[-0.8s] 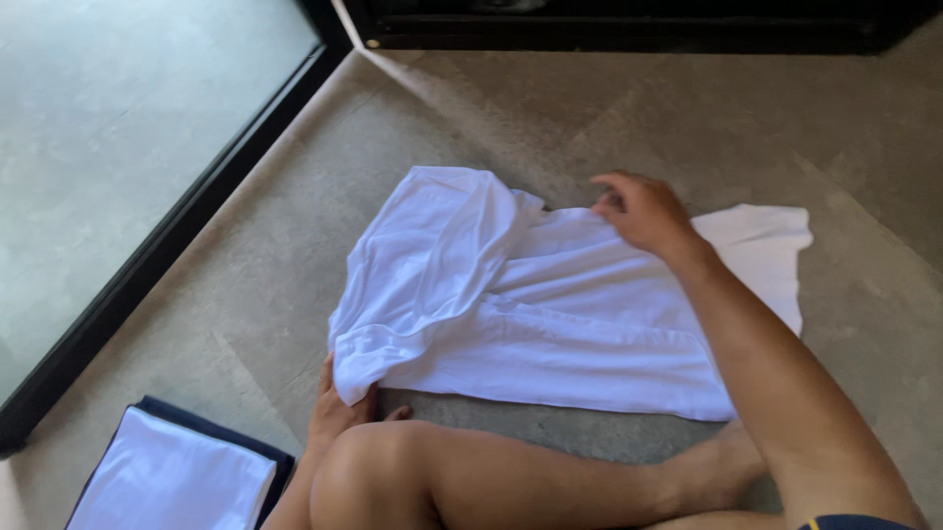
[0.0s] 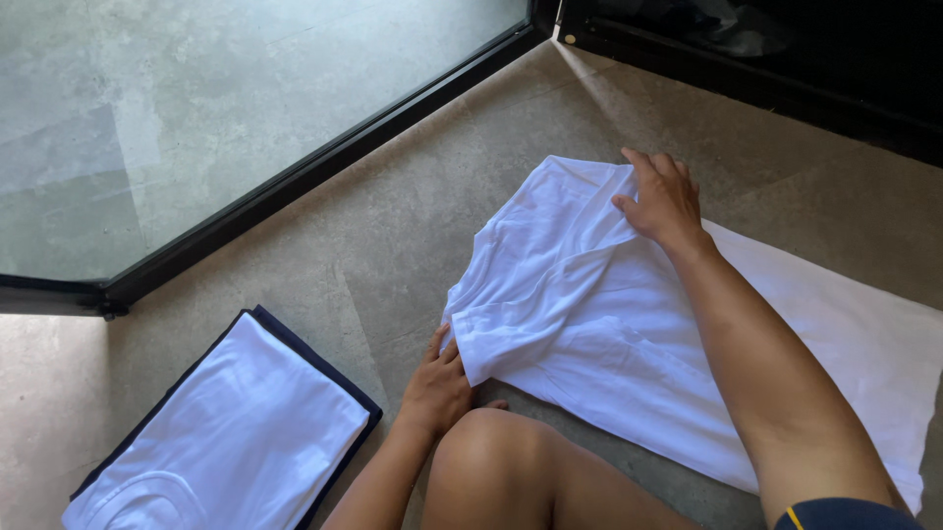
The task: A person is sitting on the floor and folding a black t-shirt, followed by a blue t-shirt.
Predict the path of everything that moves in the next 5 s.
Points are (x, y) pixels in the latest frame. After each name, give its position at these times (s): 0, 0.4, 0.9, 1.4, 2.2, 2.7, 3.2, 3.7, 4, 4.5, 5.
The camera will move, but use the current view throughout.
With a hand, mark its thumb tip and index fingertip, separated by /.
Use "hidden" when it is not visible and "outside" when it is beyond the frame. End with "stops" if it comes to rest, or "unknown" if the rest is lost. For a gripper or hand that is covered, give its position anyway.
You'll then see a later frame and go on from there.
white long-sleeved shirt: (663, 331) (651, 321) (629, 321) (664, 307) (660, 325) (700, 340) (706, 349) (709, 357) (708, 357) (701, 349) (737, 370)
left hand: (508, 405)/(495, 351) (505, 399)/(493, 350) (504, 399)/(493, 352) (500, 391)/(489, 352) (461, 381)/(470, 337) (455, 374)/(459, 334) (463, 383)/(461, 348) (489, 415)/(484, 390) (510, 330)/(482, 340) (495, 312)/(487, 282) (633, 81)/(605, 45)
right hand: (617, 200)/(627, 153) (624, 168)/(627, 148) (565, 147)/(568, 148) (546, 321)/(539, 288) outside/(871, 488) (788, 521)/(792, 490) (781, 524)/(794, 509) (795, 529)/(803, 524) (791, 529)/(803, 521) (796, 518)/(805, 516) (790, 506)/(800, 509)

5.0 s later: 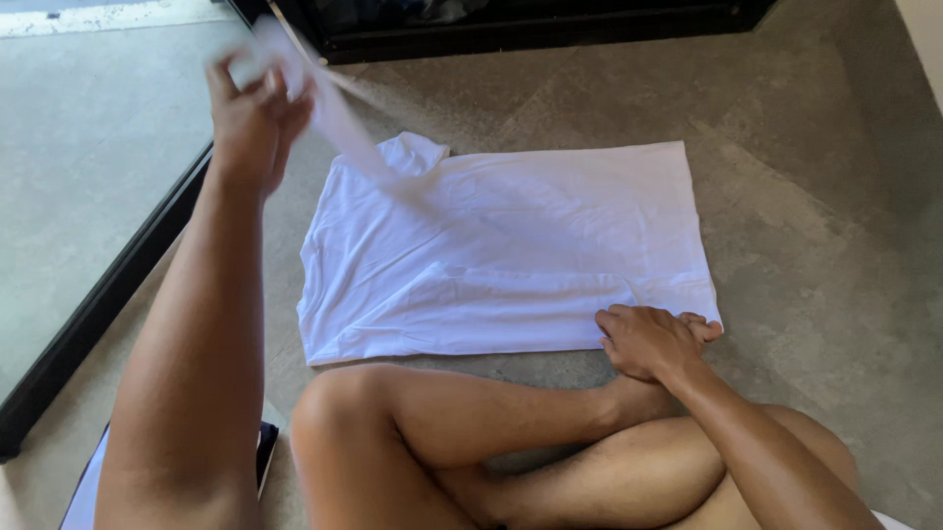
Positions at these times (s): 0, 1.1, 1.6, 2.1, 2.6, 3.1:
white long-sleeved shirt: (508, 253) (510, 254) (510, 266) (510, 272) (523, 279) (512, 285)
left hand: (286, 75)/(248, 59) (369, 374)/(370, 343) (362, 368)/(354, 366) (341, 270)/(329, 245) (365, 179)/(350, 170) (346, 214)/(353, 174)
right hand: (605, 339)/(616, 338) (606, 342)/(601, 331) (613, 354)/(611, 347) (643, 265)/(635, 257) (668, 176)/(652, 144) (716, 210)/(702, 201)

